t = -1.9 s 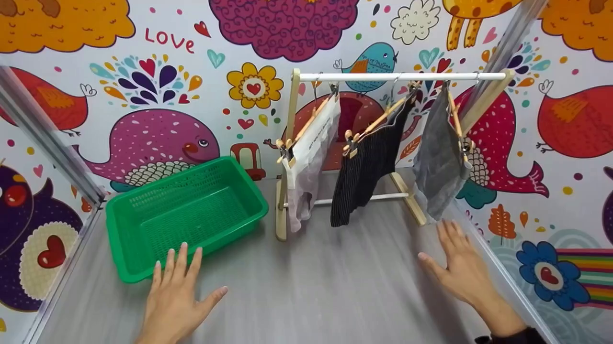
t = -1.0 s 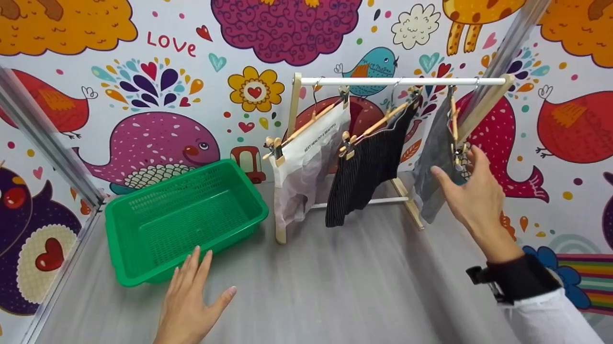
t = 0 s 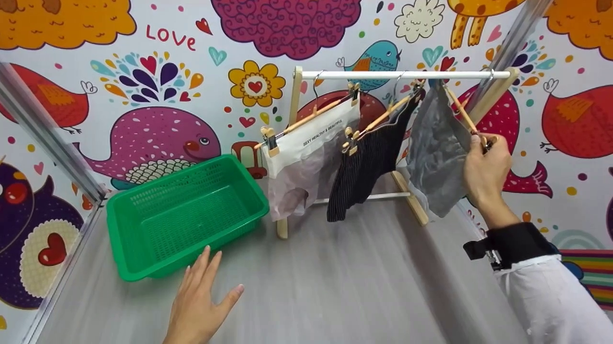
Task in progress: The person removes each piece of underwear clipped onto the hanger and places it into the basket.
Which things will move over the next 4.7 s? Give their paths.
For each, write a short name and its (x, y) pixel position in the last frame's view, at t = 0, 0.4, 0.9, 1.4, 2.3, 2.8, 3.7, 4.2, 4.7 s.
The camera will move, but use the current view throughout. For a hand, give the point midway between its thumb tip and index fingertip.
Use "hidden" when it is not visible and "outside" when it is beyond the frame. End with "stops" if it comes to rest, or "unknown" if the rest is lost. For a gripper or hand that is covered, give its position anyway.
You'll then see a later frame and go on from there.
gray underwear: (439, 155) (444, 154) (454, 164) (459, 186) (462, 216) (453, 236) (426, 253) (406, 257) (390, 264)
wooden clip hanger: (463, 111) (465, 107) (479, 122) (482, 146) (482, 179) (477, 201) (446, 221) (423, 228) (408, 232)
right hand: (478, 139) (485, 137) (503, 157) (522, 186) (544, 219) (541, 235) (513, 248) (489, 249) (472, 250)

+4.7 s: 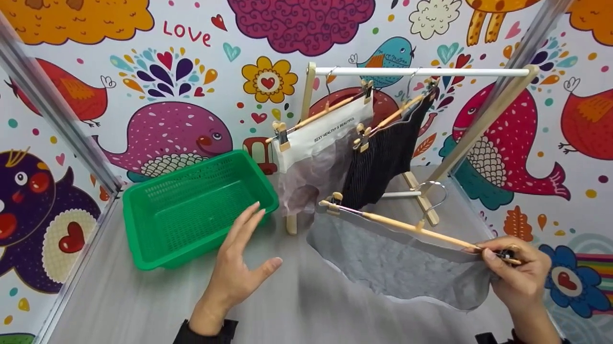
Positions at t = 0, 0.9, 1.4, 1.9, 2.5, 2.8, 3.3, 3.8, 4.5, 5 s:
gray underwear: (399, 261) (373, 279) (369, 285) (363, 289) (359, 285) (358, 284) (358, 282) (328, 294) (293, 305) (293, 307)
wooden clip hanger: (419, 229) (381, 248) (369, 255) (365, 257) (360, 253) (359, 251) (359, 250) stops
left hand: (273, 238) (304, 235) (312, 252) (312, 268) (307, 266) (306, 265) (307, 265) (309, 265) (311, 263) (314, 265)
right hand: (484, 250) (447, 260) (433, 265) (424, 263) (420, 255) (422, 250) (423, 247) (425, 244) (418, 242) (404, 256)

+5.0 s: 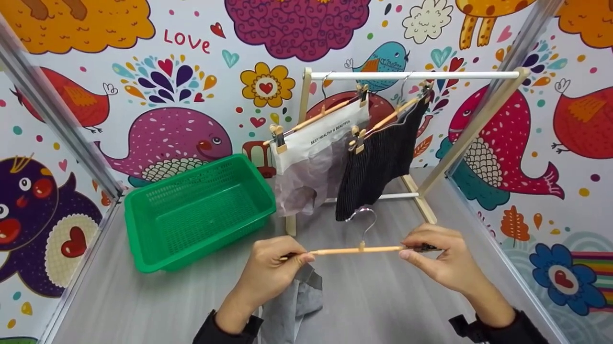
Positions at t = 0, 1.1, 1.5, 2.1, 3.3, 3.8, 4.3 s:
wooden clip hanger: (361, 249) (369, 247) (367, 246) (367, 246) (368, 245) (374, 238) (387, 227)
left hand: (312, 264) (302, 248) (300, 249) (299, 249) (297, 245) (297, 252) (297, 262)
right hand: (400, 255) (404, 257) (404, 256) (403, 256) (406, 256) (413, 252) (425, 246)

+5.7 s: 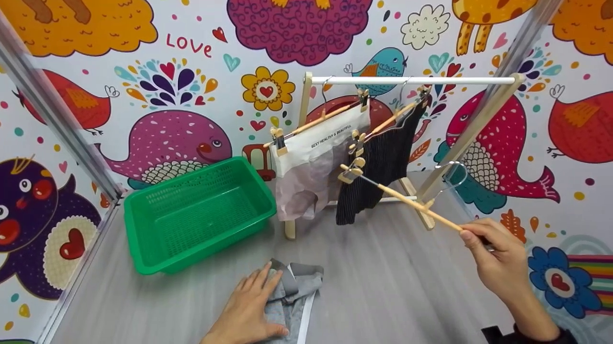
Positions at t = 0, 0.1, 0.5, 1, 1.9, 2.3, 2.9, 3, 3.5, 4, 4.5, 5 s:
gray underwear: (294, 301) (294, 301) (293, 301) (291, 300) (285, 298) (280, 297) (265, 290) (265, 289) (262, 284) (262, 276) (248, 263) (232, 242)
wooden clip hanger: (423, 208) (427, 207) (437, 195) (458, 180) (485, 163) (492, 156) (494, 144) (491, 142) (489, 129) (485, 113) (479, 116) (475, 118)
left hand: (285, 304) (285, 307) (285, 312) (278, 307) (268, 298) (260, 297) (251, 285) (250, 283) (244, 277) (242, 272) (227, 257) (205, 237)
right hand: (461, 233) (463, 231) (472, 225) (493, 215) (517, 202) (523, 195) (524, 181) (522, 177) (522, 160) (521, 140) (512, 141) (509, 142)

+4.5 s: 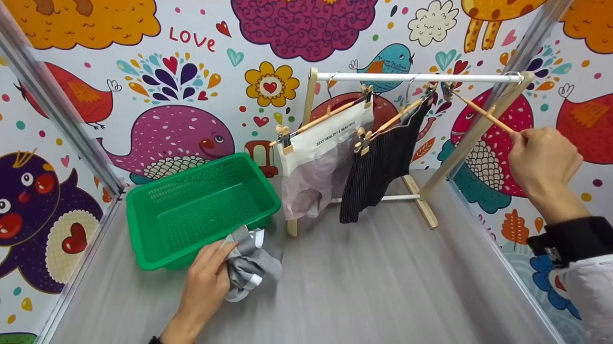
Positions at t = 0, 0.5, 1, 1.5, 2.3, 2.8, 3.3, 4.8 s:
gray underwear: (251, 261) (236, 239) (224, 218) (207, 205) (185, 198) (175, 196) (182, 227) (182, 227)
wooden clip hanger: (487, 115) (482, 117) (477, 119) (478, 118) (480, 120) (480, 120) (480, 120) (473, 117)
left hand: (230, 254) (208, 234) (190, 213) (173, 201) (158, 188) (148, 183) (143, 191) (194, 199)
right hand: (520, 141) (517, 142) (504, 139) (496, 145) (493, 163) (492, 164) (492, 167) (445, 193)

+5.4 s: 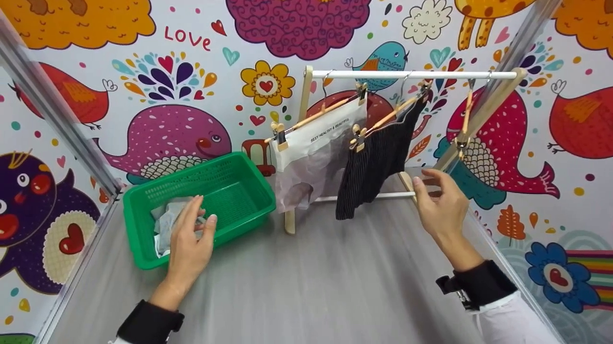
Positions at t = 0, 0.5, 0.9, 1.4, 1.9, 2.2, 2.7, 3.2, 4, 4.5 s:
black striped underwear: (377, 159) (377, 159) (377, 159) (377, 159) (382, 181) (387, 161) (387, 161) (395, 160) (410, 170) (419, 193)
wooden clip hanger: (391, 116) (391, 116) (391, 116) (391, 116) (405, 118) (407, 117) (405, 115) (416, 114) (428, 124) (433, 148)
left hand: (207, 210) (213, 221) (221, 224) (229, 231) (230, 235) (232, 238) (239, 241) (238, 239) (243, 237) (250, 237)
right hand: (419, 179) (396, 168) (374, 155) (362, 149) (389, 145) (406, 141) (417, 141) (432, 142) (453, 157) (467, 180)

